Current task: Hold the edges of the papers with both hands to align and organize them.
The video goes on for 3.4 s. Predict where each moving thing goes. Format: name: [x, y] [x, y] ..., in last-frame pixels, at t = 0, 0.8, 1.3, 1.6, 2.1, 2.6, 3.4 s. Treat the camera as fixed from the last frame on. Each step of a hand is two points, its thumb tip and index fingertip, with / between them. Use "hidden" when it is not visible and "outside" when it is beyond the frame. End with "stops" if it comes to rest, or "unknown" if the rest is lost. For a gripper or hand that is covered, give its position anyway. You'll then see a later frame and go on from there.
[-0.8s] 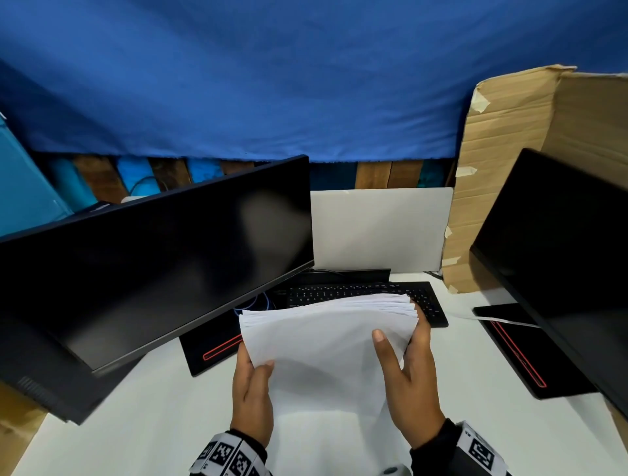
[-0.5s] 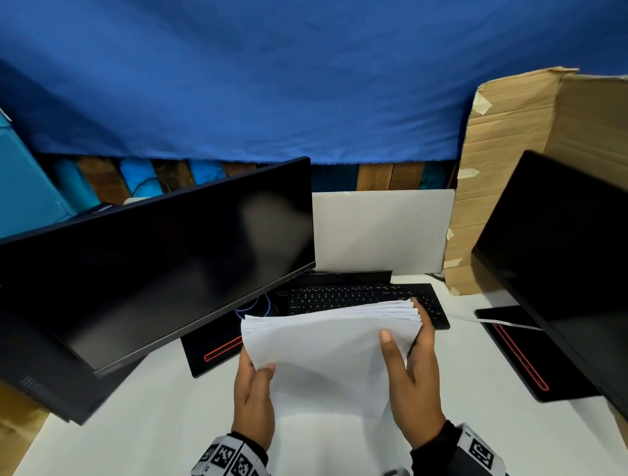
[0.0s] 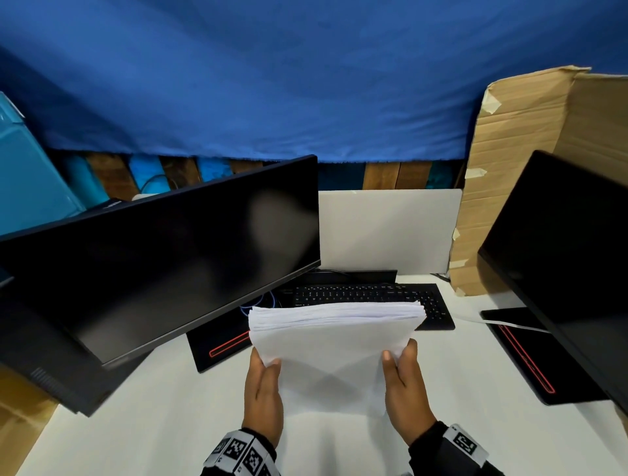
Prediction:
stack of white papers: [334, 355] [331, 337] [331, 344] stops
left hand: [280, 359]/[284, 330] [276, 347]/[277, 322] [272, 350]/[281, 329] [271, 351]/[278, 331] [286, 350]/[270, 311] [285, 343]/[261, 301] [274, 360]/[277, 331]
right hand: [385, 349]/[384, 344] [388, 340]/[380, 321] [388, 344]/[380, 334] [387, 345]/[380, 334] [369, 333]/[421, 288] [375, 325]/[418, 278] [379, 349]/[376, 334]

